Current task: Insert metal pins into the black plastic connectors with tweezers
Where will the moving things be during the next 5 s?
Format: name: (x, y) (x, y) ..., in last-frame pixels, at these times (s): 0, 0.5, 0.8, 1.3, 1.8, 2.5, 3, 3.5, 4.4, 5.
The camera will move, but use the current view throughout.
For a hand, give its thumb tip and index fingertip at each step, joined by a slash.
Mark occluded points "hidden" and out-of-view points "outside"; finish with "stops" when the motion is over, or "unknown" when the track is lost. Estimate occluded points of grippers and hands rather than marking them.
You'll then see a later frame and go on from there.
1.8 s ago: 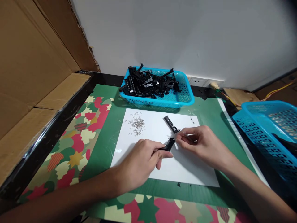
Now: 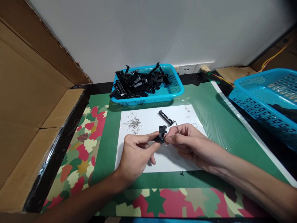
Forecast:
black plastic connector: (161, 134) (161, 134) (159, 128) (167, 134) (170, 135) (164, 140) (163, 140) (163, 140) (155, 123) (116, 104)
left hand: (164, 141)/(163, 137) (169, 140)/(165, 137) (168, 140)/(165, 135) (170, 139)/(172, 146) (161, 140)/(162, 135) (160, 144)/(164, 141) (161, 145)/(165, 139) (161, 143)/(164, 140) (154, 127)/(153, 124) (121, 112)/(119, 115)
right hand: (164, 140)/(171, 141) (163, 141)/(170, 144) (162, 135)/(166, 139) (176, 132)/(168, 134) (178, 135)/(170, 136) (164, 131)/(170, 135) (165, 134)/(170, 138) (165, 134)/(169, 138) (189, 109)/(190, 112) (160, 122)/(159, 123)

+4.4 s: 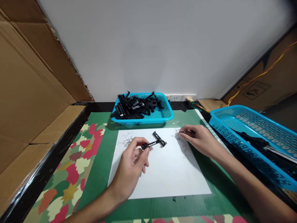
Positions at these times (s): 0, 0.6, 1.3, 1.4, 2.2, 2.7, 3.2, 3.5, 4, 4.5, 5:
black plastic connector: (150, 144) (117, 124) (120, 127) (120, 127) (125, 130) (144, 142) (155, 151) (157, 155) (150, 149) (150, 148) (159, 161)
thin metal tweezers: hidden hidden (142, 144) (142, 144) (150, 146) (156, 148) hidden hidden hidden hidden hidden
left hand: (149, 147)/(148, 145) (121, 132)/(119, 134) (124, 136)/(122, 136) (125, 137)/(123, 136) (130, 139)/(128, 138) (149, 149)/(151, 158) (159, 160)/(158, 166) (160, 161)/(158, 169) (156, 156)/(154, 162) (157, 157)/(156, 164) (164, 166)/(167, 180)
right hand: (179, 132)/(180, 135) (154, 143)/(153, 144) (142, 147)/(141, 149) (142, 147)/(140, 149) (145, 149)/(146, 149) (151, 151)/(155, 156) (160, 164)/(162, 168) (158, 165)/(162, 167) (156, 155)/(159, 162) (154, 157)/(159, 161) (172, 150)/(174, 155)

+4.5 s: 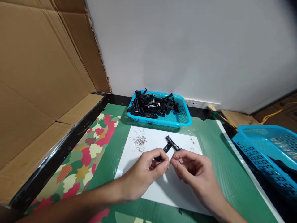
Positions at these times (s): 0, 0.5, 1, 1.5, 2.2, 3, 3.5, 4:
black plastic connector: (163, 152) (171, 167) (171, 165) (170, 165) (170, 168) (172, 168) (173, 164) (171, 169)
thin metal tweezers: hidden hidden hidden hidden (194, 156) (185, 156) (192, 164) (200, 175)
left hand: (172, 163)/(167, 170) (177, 174)/(177, 189) (174, 178)/(176, 192) (174, 176)/(173, 192) (170, 179)/(170, 192) (172, 178)/(165, 187) (173, 165)/(167, 171) (160, 153)/(162, 158)
right hand: (168, 163)/(171, 167) (186, 159)/(186, 165) (178, 164)/(178, 173) (180, 169)/(176, 167) (188, 155)/(183, 156) (180, 154)/(175, 158) (193, 156)/(185, 151) (184, 169)/(180, 164)

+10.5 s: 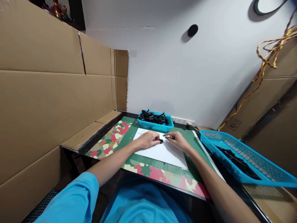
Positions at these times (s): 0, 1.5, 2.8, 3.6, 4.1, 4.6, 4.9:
black plastic connector: (160, 141) (158, 134) (159, 131) (161, 131) stops
left hand: (160, 142)/(159, 141) (164, 135)/(162, 137) (161, 131)/(161, 129) (163, 136)/(162, 129) (163, 135)/(163, 128) stops
right hand: (166, 138)/(164, 138) (163, 133)/(163, 131) (164, 133)/(164, 135) (164, 136)/(163, 138) (164, 136)/(163, 138) (165, 138)/(163, 139) (164, 139)/(163, 141)

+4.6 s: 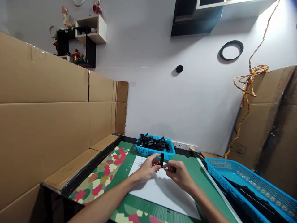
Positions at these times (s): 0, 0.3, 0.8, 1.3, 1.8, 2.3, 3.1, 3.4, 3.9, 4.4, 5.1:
black plastic connector: (162, 160) (163, 161) (162, 162) (163, 165) (161, 169) (159, 170) (158, 170) (159, 168) (152, 156) (142, 141) (144, 146)
left hand: (163, 167)/(163, 156) (164, 168)/(164, 158) (161, 160)/(166, 161) (163, 168)/(163, 164) (160, 172)/(161, 172) (159, 173)/(160, 176) (158, 173)/(158, 178) (159, 172)/(159, 175) (156, 157)/(156, 155) (142, 143)/(141, 144) (145, 148)/(144, 145)
right hand: (166, 169)/(164, 171) (166, 171)/(165, 174) (165, 167)/(161, 164) (164, 165)/(164, 169) (166, 161)/(165, 164) (161, 160)/(164, 163) (160, 163)/(164, 166) (161, 161)/(164, 165) (172, 171)/(173, 173) (149, 169)/(151, 170) (143, 174)/(144, 176)

